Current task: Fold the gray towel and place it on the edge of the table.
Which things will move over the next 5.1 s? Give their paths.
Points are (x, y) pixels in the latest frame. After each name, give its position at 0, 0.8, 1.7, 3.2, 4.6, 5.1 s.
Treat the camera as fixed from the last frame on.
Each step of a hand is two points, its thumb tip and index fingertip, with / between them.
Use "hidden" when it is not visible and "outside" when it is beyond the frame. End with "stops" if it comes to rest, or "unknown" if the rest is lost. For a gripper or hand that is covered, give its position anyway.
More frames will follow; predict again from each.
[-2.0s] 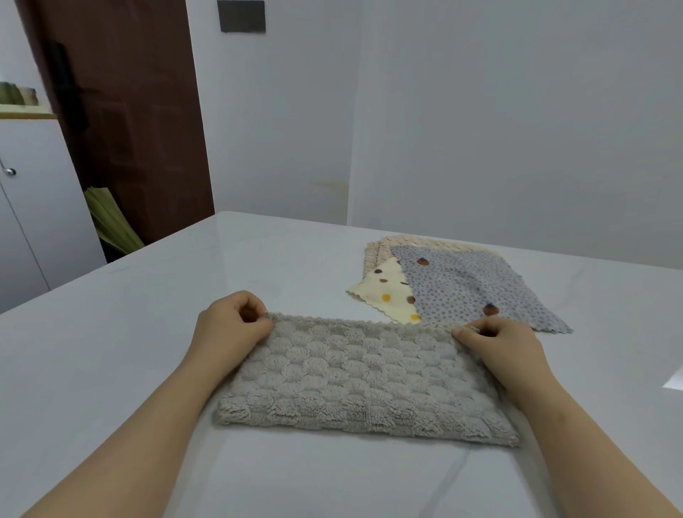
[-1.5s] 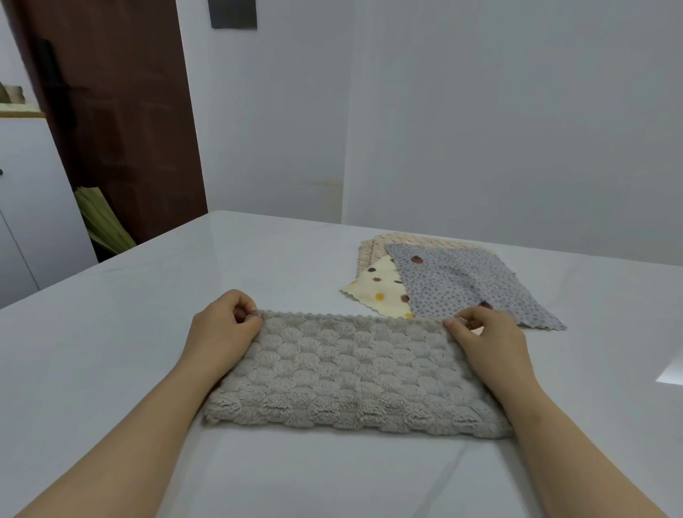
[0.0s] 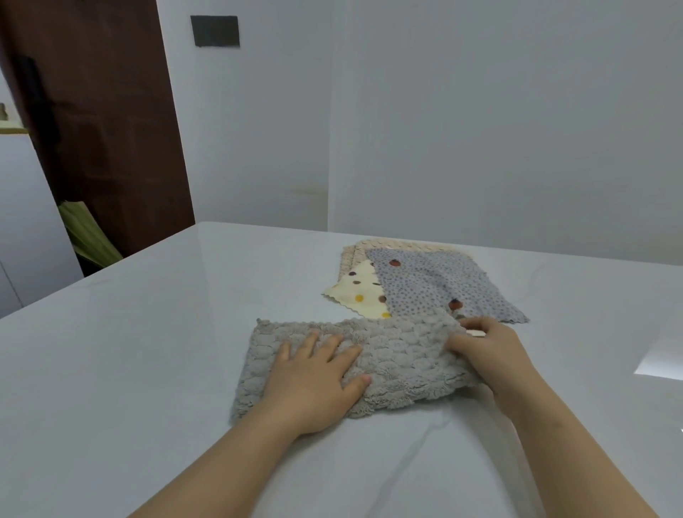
gray textured towel: (363, 365) (307, 357) (300, 366) outside (60, 199) (166, 187)
left hand: (366, 369)/(360, 334) (286, 327)/(289, 315) (284, 350)/(298, 328) outside (58, 204)/(67, 201) (172, 192)/(172, 188)
right hand: (445, 343)/(445, 327) (342, 313)/(334, 316) (311, 345)/(306, 327) outside (87, 222)/(98, 225) (182, 204)/(189, 207)

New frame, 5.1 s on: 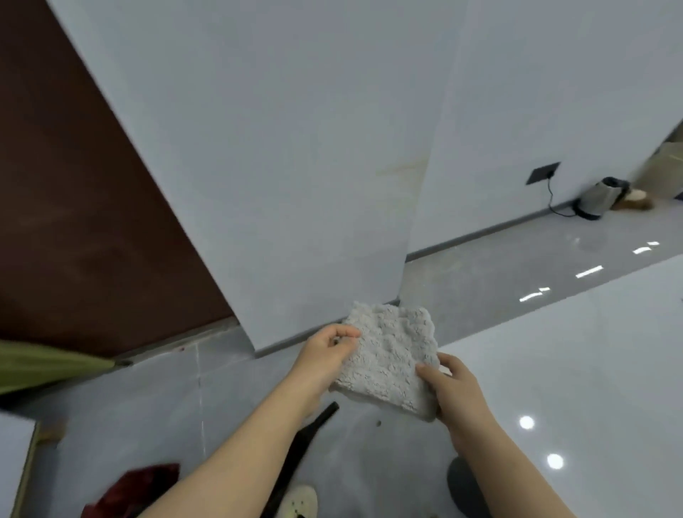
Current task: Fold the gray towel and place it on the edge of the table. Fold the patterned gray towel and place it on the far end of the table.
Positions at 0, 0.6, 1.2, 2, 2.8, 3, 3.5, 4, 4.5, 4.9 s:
gray textured towel: (388, 358) (450, 259) (541, 227) outside outside outside stops
left hand: (356, 339)/(365, 335) (431, 239)/(440, 230) (530, 202)/(545, 193) outside outside outside outside outside (606, 368)/(617, 388) (564, 442)/(579, 466)
right hand: (417, 363)/(416, 354) (473, 266)/(475, 264) (555, 236)/(559, 237) outside outside outside outside outside (577, 407)/(593, 418) (557, 485)/(576, 496)

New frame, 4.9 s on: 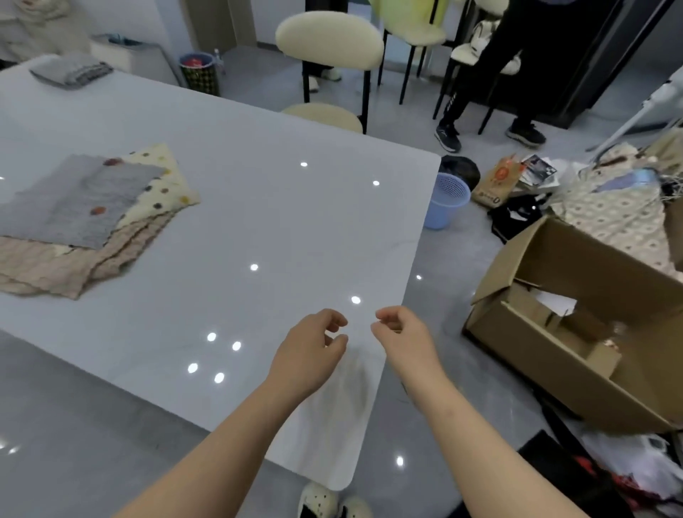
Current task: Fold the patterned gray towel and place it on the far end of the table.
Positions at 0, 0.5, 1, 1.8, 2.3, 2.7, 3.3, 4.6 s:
gray speckled patterned towel: (77, 200) (77, 200) (77, 200) (77, 200) (77, 200) (77, 200) (84, 202) (180, 165)
left hand: (343, 328)/(347, 315) (345, 269)/(343, 259) (331, 216)/(324, 211) (306, 137)/(293, 140) (272, 129)/(259, 134) (224, 121)/(211, 128) (148, 149)/(145, 161) (227, 102)/(227, 118)
right hand: (376, 320)/(373, 309) (373, 258)/(367, 252) (351, 200)/(344, 196) (310, 127)/(303, 128) (266, 114)/(256, 123) (221, 111)/(212, 120) (153, 130)/(137, 140) (173, 115)/(174, 124)

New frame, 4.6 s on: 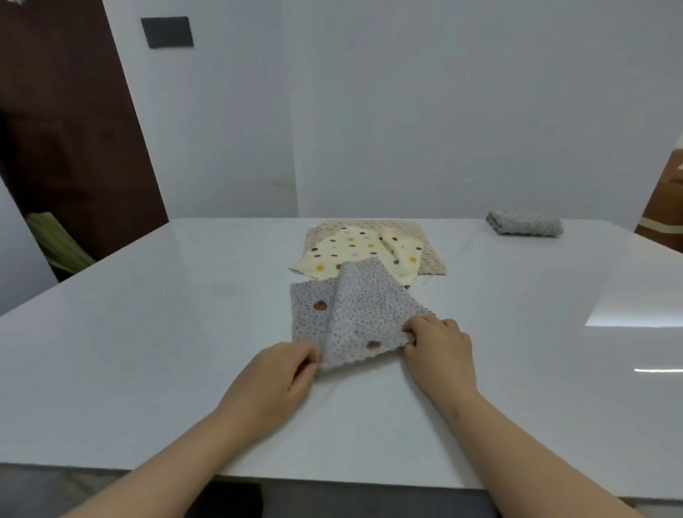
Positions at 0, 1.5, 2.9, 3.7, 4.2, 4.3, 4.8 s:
gray speckled patterned towel: (357, 315) (327, 348) (334, 331) (318, 318) (308, 313) (306, 309) (313, 329)
left hand: (320, 357)/(318, 358) (269, 422)/(276, 406) (265, 294)/(265, 297) (243, 281)/(240, 277) (232, 282)/(228, 283) (228, 275)/(223, 275) (238, 295)/(233, 292)
right hand: (416, 335)/(402, 329) (368, 409)/(362, 400) (373, 288)/(374, 289) (364, 278)/(367, 270) (359, 265)/(361, 258) (352, 260)/(358, 254) (354, 284)/(348, 282)

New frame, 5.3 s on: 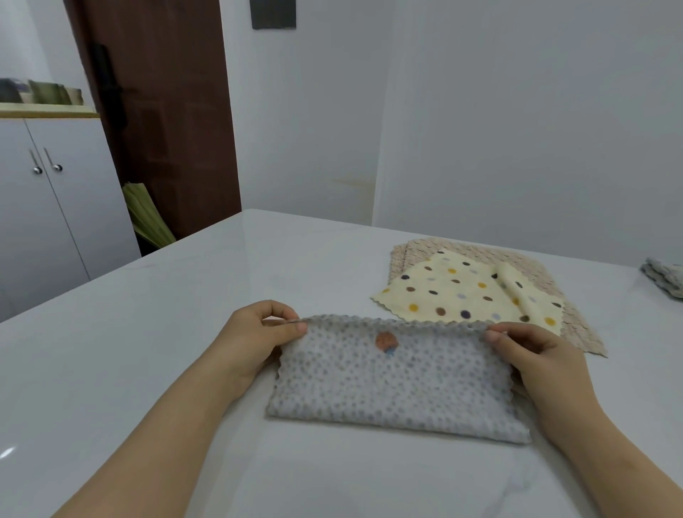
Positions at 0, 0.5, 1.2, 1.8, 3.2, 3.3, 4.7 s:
gray speckled patterned towel: (395, 377) (400, 378) (392, 384) (400, 377) (410, 383) (411, 390) (342, 383)
left hand: (307, 328)/(299, 324) (308, 315)/(300, 321) (305, 328)/(306, 331) (316, 309)/(316, 319) (436, 371)/(415, 325) (383, 317)/(381, 299) (329, 380)/(326, 338)
right hand: (484, 331)/(485, 331) (488, 330)/(490, 336) (474, 343)/(474, 347) (485, 334)/(485, 342) (496, 354)/(500, 302) (487, 333)/(496, 285) (345, 387)/(349, 339)

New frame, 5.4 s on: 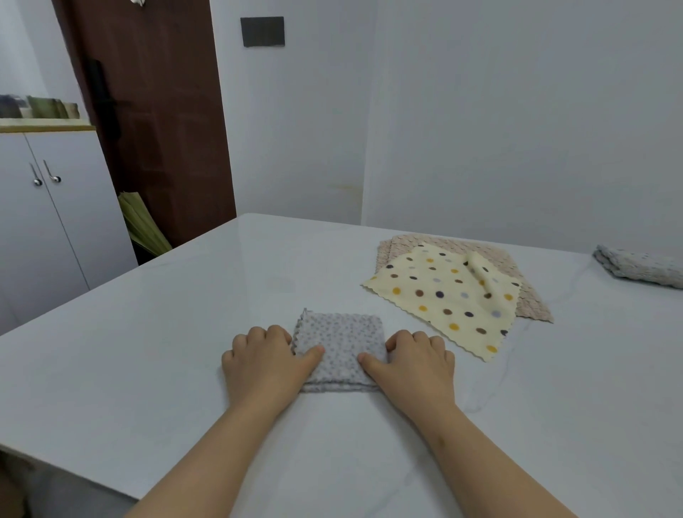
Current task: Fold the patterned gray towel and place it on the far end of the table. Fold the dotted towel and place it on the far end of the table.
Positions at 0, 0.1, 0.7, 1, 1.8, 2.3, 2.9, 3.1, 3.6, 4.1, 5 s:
gray speckled patterned towel: (340, 350) (339, 351) (345, 341) (356, 354) (364, 315) (369, 304) (428, 252) (448, 246) (444, 254) (458, 284) (449, 241)
yellow polka-dot towel: (452, 293) (452, 293) (452, 293) (452, 293) (452, 293) (452, 293) (452, 293) (452, 293) (452, 293) (439, 344) (425, 313)
beige textured towel: (457, 248) (457, 248) (457, 248) (457, 248) (457, 248) (457, 248) (457, 248) (457, 248) (457, 248) (464, 274) (457, 298)
left hand: (319, 340)/(289, 334) (323, 346)/(293, 345) (320, 338)/(339, 331) (340, 359)/(345, 361) (347, 311)/(354, 301) (355, 300)/(365, 286) (405, 258)/(415, 247) (430, 253)/(437, 246) (433, 261)/(433, 255) (445, 277)/(446, 286) (426, 241)/(430, 234)
right hand: (361, 347)/(385, 344) (359, 347)/(381, 347) (369, 344)/(353, 322) (389, 361)/(372, 361) (387, 322)/(374, 318) (390, 323)/(381, 311) (454, 256)/(443, 251) (470, 245)/(458, 244) (460, 255)/(455, 254) (471, 284)/(476, 293) (474, 244)/(464, 240)

